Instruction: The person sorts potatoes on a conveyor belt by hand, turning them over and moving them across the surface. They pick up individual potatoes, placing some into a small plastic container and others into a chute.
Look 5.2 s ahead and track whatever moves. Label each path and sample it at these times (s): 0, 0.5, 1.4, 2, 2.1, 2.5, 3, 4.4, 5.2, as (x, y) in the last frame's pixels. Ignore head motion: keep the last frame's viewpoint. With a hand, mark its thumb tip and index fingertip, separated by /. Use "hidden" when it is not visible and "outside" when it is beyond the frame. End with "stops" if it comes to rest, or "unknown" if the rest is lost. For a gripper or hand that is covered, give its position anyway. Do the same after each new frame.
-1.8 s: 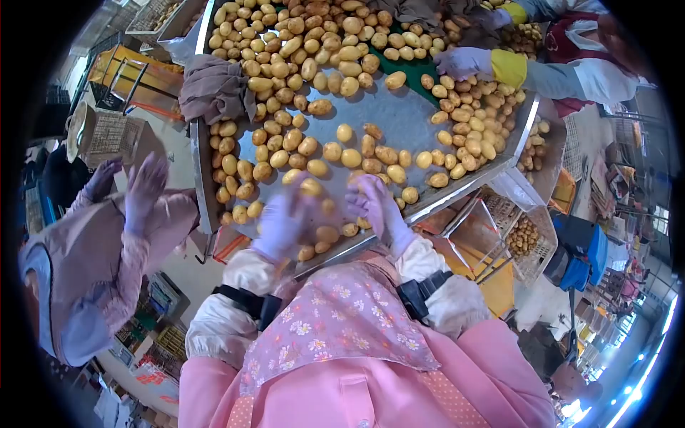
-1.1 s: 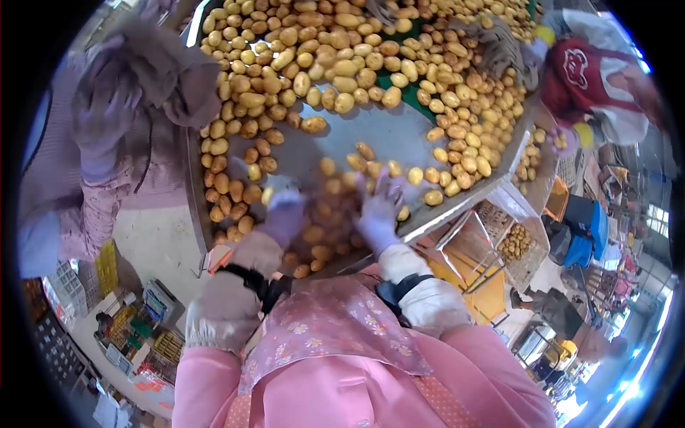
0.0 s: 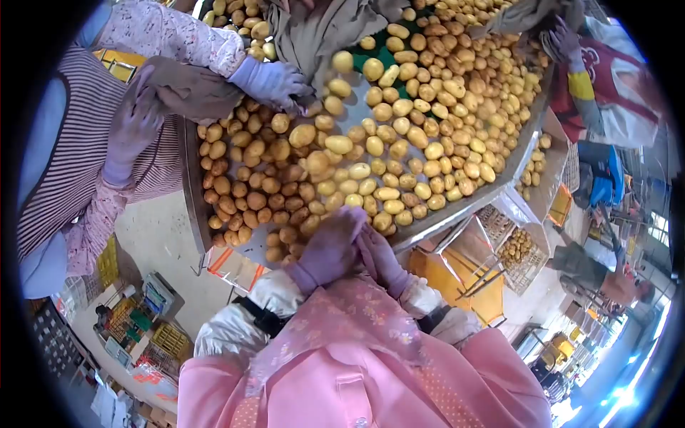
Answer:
left hand: (354, 244)/(365, 215) (324, 217)/(325, 197) (303, 207)/(306, 190) (221, 213)/(235, 219) (226, 213)/(242, 221) (336, 244)/(340, 229) (354, 243)/(351, 214) (279, 153)/(268, 130) (266, 179)/(259, 159)
right hand: (360, 235)/(359, 219) (405, 240)/(406, 223) (367, 204)/(388, 176) (311, 180)/(309, 146) (334, 219)/(327, 190) (413, 238)/(411, 231) (409, 225)/(398, 212) (327, 199)/(322, 184) (343, 180)/(337, 174)

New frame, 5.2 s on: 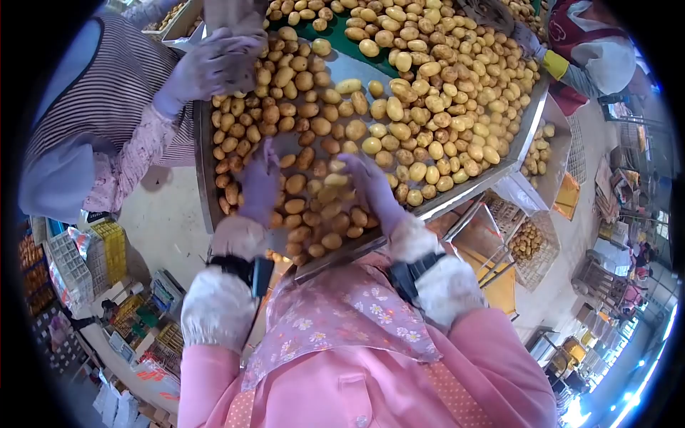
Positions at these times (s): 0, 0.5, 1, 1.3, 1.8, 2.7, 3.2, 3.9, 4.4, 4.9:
left hand: (276, 157)/(270, 139) (319, 214)/(321, 198) (305, 167)/(303, 148) (292, 174)/(290, 162) (284, 186)/(283, 170) (315, 246)/(321, 224) (280, 157)/(282, 140) (290, 159)/(290, 145) (341, 246)/(349, 221) (305, 198)/(305, 177)
right hand: (350, 157)/(344, 153) (466, 223)/(470, 217) (449, 228)/(453, 218) (397, 203)/(392, 187) (339, 187)/(341, 180) (342, 187)/(351, 158) (320, 161)/(315, 132) (496, 211)/(505, 202) (397, 176)/(385, 178) (351, 200)/(333, 191)

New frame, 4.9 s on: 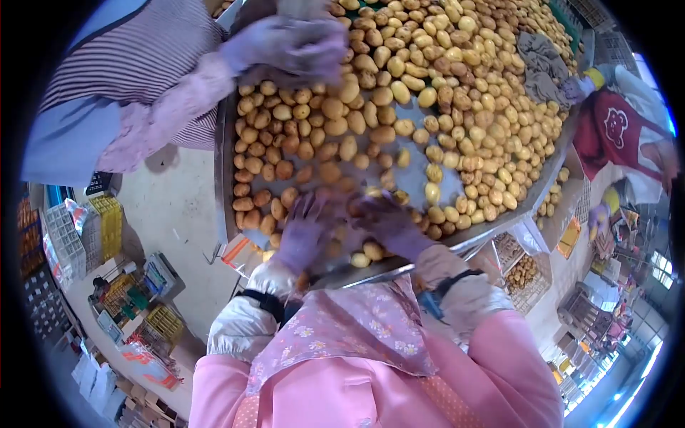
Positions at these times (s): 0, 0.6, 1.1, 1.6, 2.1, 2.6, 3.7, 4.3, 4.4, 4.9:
left hand: (329, 225)/(332, 203) (339, 193)/(341, 167) (327, 214)/(333, 195) (313, 203)/(317, 179) (300, 215)/(302, 201) (300, 244)/(302, 223) (292, 279)/(286, 266) (318, 283)/(306, 267) (310, 278)/(297, 259) (328, 249)/(316, 221)
right hand: (373, 229)/(356, 218) (407, 193)/(403, 169) (412, 239)/(412, 220) (362, 226)/(357, 216) (338, 227)/(339, 217) (336, 174)/(331, 163) (396, 247)/(402, 240) (393, 253)/(399, 243) (394, 254)/(400, 244) (393, 240)/(397, 238)

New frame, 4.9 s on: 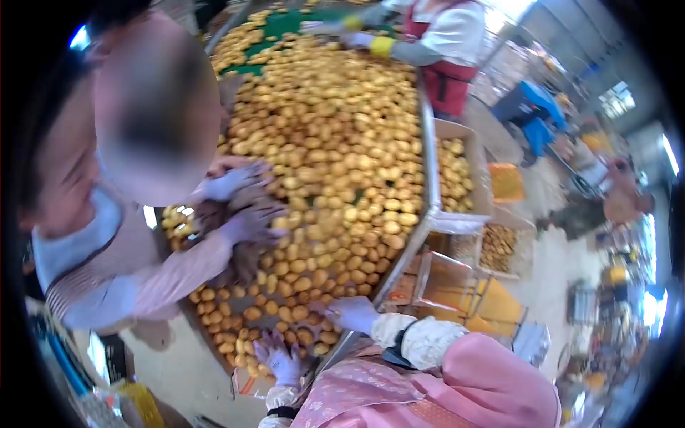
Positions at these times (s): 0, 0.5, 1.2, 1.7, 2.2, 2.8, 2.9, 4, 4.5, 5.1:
left hand: (296, 346)/(275, 331) (293, 345)/(273, 331) (293, 346)/(276, 332) (274, 357)/(260, 346) (307, 330)/(282, 315) (242, 353)/(230, 344) (232, 335)/(221, 326) (257, 332)/(246, 316) (305, 346)/(292, 330) (249, 348)/(243, 336)
right hand: (327, 315)/(333, 311) (329, 312)/(338, 309) (444, 274)/(442, 266) (286, 317)/(281, 311) (438, 274)/(439, 262) (264, 279)/(260, 253) (257, 289)/(250, 263) (342, 294)/(327, 280) (355, 289)/(349, 265) (283, 311)/(276, 305)

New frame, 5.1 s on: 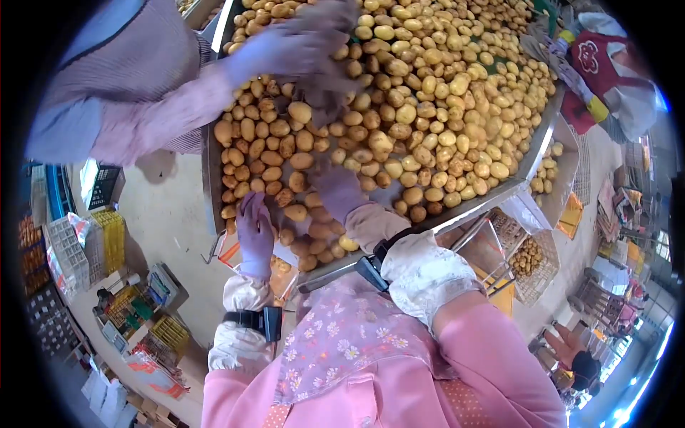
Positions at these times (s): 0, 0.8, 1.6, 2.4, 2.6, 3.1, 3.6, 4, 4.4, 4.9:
large oval yellow potato: hidden hidden hidden hidden hidden (368, 192) (541, 187) hidden hidden hidden
small yellow potato: hidden hidden hidden hidden hidden hidden hidden (414, 218) (389, 169) (383, 199)
left hand: (262, 212)/(262, 195) (391, 197)/(397, 182) (322, 222)/(319, 199) (306, 227)/(306, 207) (307, 237)/(303, 212) (300, 229)/(294, 209) (351, 132)/(356, 114) (391, 235)/(398, 205) (329, 249)/(335, 229) (287, 181)/(287, 165)
right hand: (322, 188)/(318, 178) (443, 241)/(447, 225) (359, 218)/(374, 183) (379, 230)/(375, 210) (331, 172)/(327, 150) (356, 203)/(360, 182) (526, 195)/(536, 185) (434, 200)/(421, 194) (384, 188)/(399, 164) (347, 140)/(357, 114)

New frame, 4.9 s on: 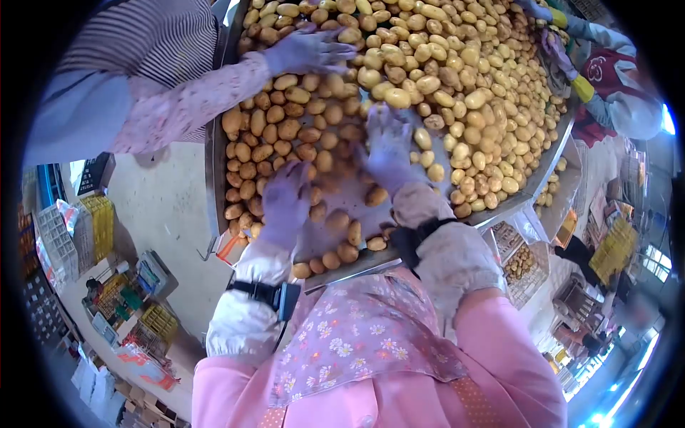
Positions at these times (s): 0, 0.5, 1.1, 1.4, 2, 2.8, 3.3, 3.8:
small yellow potato: (400, 209) (392, 244) (403, 267) hidden hidden hidden hidden hidden
left hand: (303, 185)/(303, 168) (354, 208)/(361, 189) (376, 227)/(382, 212) (367, 183)/(366, 167) (373, 223)/(370, 201) (333, 278)/(335, 256) (279, 179)/(264, 159) (299, 262)/(303, 246)
right hand: (366, 143)/(379, 117) (404, 219)/(399, 209) (411, 239)/(397, 232) (477, 247)/(479, 237) (387, 215)/(379, 210) (358, 231)/(348, 211) (322, 196)/(313, 173) (383, 230)/(381, 197)

